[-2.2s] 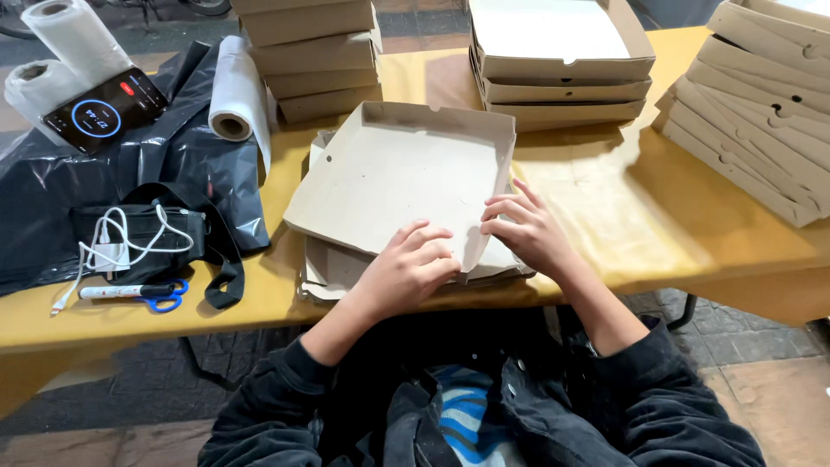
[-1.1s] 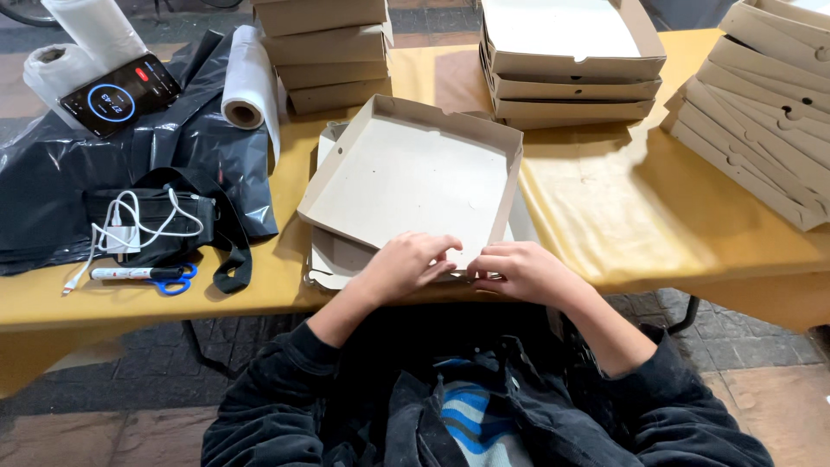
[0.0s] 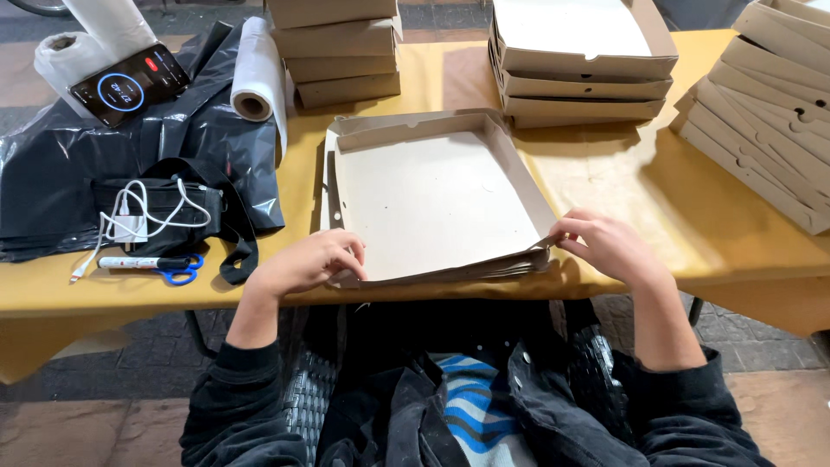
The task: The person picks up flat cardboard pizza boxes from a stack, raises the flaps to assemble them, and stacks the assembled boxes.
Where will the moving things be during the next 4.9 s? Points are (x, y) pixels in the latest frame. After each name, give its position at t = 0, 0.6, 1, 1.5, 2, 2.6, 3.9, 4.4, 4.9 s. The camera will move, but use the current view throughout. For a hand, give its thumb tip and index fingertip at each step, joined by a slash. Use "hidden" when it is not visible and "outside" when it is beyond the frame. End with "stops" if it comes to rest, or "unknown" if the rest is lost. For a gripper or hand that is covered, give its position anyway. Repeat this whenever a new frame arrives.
brown cardboard pizza box tray: (438, 201) (436, 202) (440, 204) (443, 204) (441, 204) (442, 204) (446, 203) (442, 211) (419, 192)
left hand: (347, 266)/(357, 282) (361, 262)/(374, 266) (365, 290)/(367, 272) (366, 278)/(367, 280) (376, 273)/(370, 277) (378, 274)/(369, 277) (351, 242)/(352, 234) (385, 265)/(368, 254) (434, 266)/(405, 259)
right hand: (558, 246)/(559, 242) (540, 254)/(531, 246) (551, 253)/(542, 252) (554, 243)/(545, 239) (552, 241)/(551, 236) (551, 247)/(555, 237) (577, 221)/(566, 219) (578, 205)/(581, 182) (553, 227)/(548, 203)

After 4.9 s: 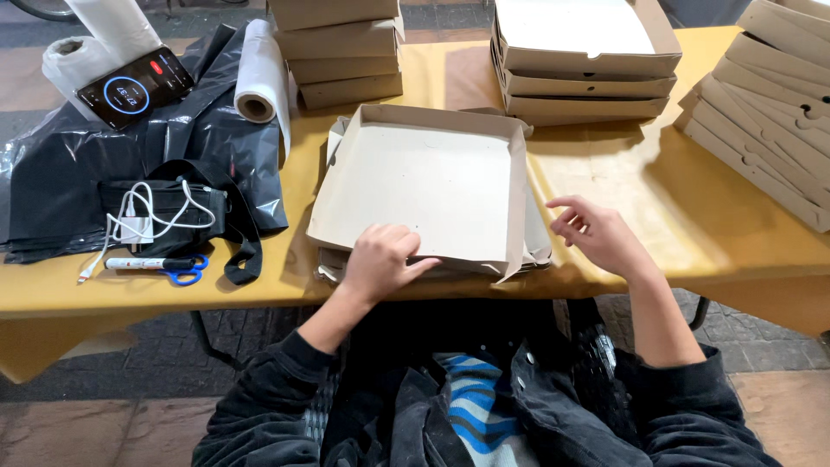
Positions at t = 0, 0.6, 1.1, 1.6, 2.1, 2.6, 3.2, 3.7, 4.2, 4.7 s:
brown cardboard pizza box tray: (421, 192) (428, 197) (450, 199) (452, 197) (451, 197) (450, 196) (454, 205) (455, 200) (473, 192) (489, 204)
left hand: (437, 265)/(409, 259) (342, 231)/(347, 241) (362, 259)/(364, 270) (364, 260)/(373, 271) (371, 259)/(378, 272) (385, 265)/(375, 264) (393, 276)/(384, 276) (394, 287)/(389, 280) (387, 259)/(390, 247) (377, 240)/(369, 225)
right hand: (556, 226)/(551, 202) (526, 259)/(523, 252) (562, 236)/(563, 227) (530, 256)/(517, 244) (492, 267)/(479, 245) (487, 265)/(479, 254) (490, 259)/(484, 262) (497, 251)/(492, 251) (532, 232)/(525, 230) (584, 216)/(571, 221)

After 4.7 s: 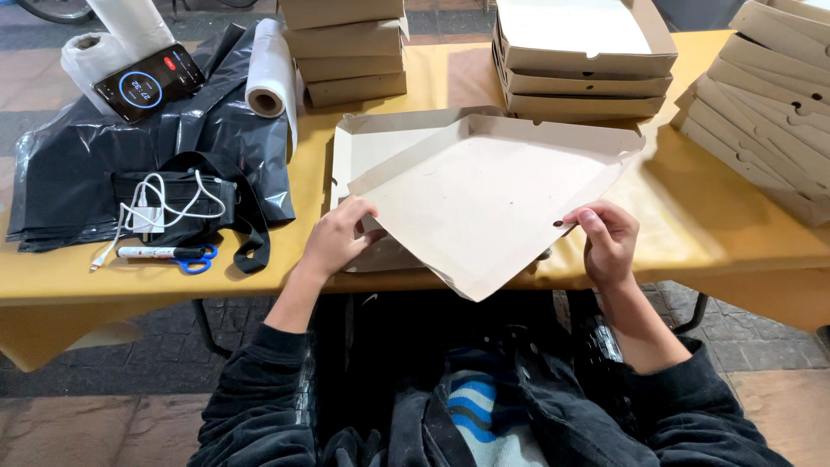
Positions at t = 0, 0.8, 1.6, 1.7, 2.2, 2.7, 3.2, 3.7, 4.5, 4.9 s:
brown cardboard pizza box tray: (490, 197) (449, 187) (449, 186) (449, 186) (447, 193) (441, 188) (441, 183) (432, 179) (428, 196) (433, 195)
left hand: (380, 233)/(373, 217) (384, 246)/(372, 246) (367, 243)/(376, 252) (369, 244)/(378, 250) (370, 265)/(375, 252) (388, 296)/(389, 267) (384, 246)/(383, 230) (357, 227)/(353, 221) (376, 255)/(366, 232) (391, 277)/(404, 249)
right hand: (583, 208)/(570, 213) (551, 209)/(547, 188) (553, 212)/(549, 188) (553, 215)/(547, 189) (545, 243)/(540, 204) (551, 216)/(556, 196) (543, 219)/(549, 187) (548, 213)/(549, 190) (536, 252)/(532, 242) (537, 264)/(531, 255)

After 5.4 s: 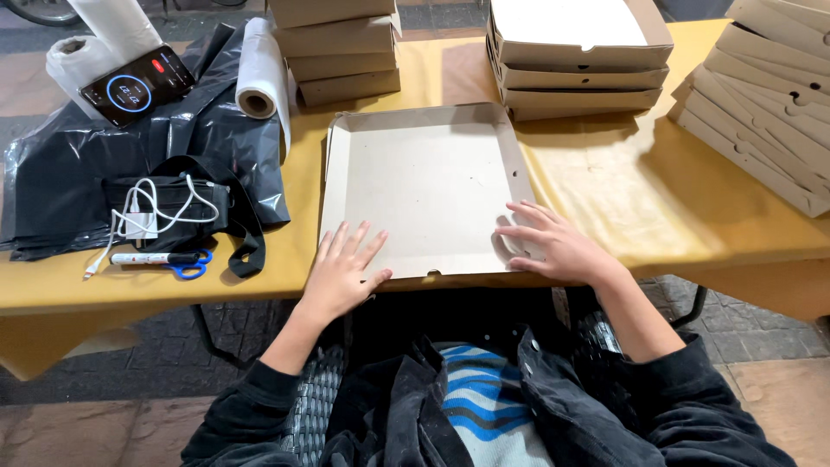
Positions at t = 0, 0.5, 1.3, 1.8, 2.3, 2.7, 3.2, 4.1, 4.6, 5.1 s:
cardboard pizza box tray with pale interior: (576, 19) (576, 19) (576, 19) (576, 19) (576, 19) (576, 19) (576, 19) (578, 8) (579, 8) outside
left hand: (390, 275)/(387, 237) (392, 279)/(372, 229) (466, 242)/(462, 212) (484, 246)/(476, 226) (484, 245)/(477, 223) stops
right hand: (508, 260)/(503, 232) (511, 270)/(505, 221) (530, 118)/(529, 106) (500, 32)/(495, 26) (497, 21)/(492, 23) (502, 13)/(498, 17) (511, 8)/outside (512, 24)/(516, 17) (506, 25)/(514, 28) outside

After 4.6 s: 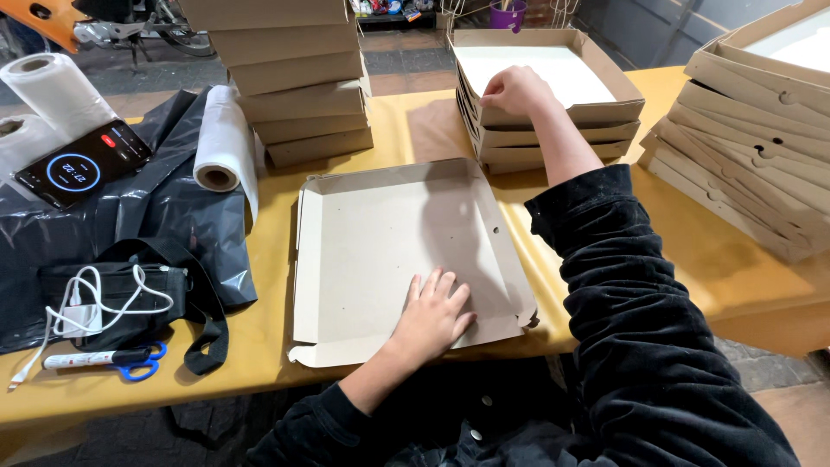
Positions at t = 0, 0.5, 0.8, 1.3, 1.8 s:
cardboard pizza box tray with pale interior: (545, 74) (558, 38) (571, 38) (530, 80) (413, 200)
right hand: (479, 99)/(486, 101) (512, 30)/(518, 28) (515, 30)/(531, 36) (505, 159)/(515, 154) (482, 308)/(477, 310)

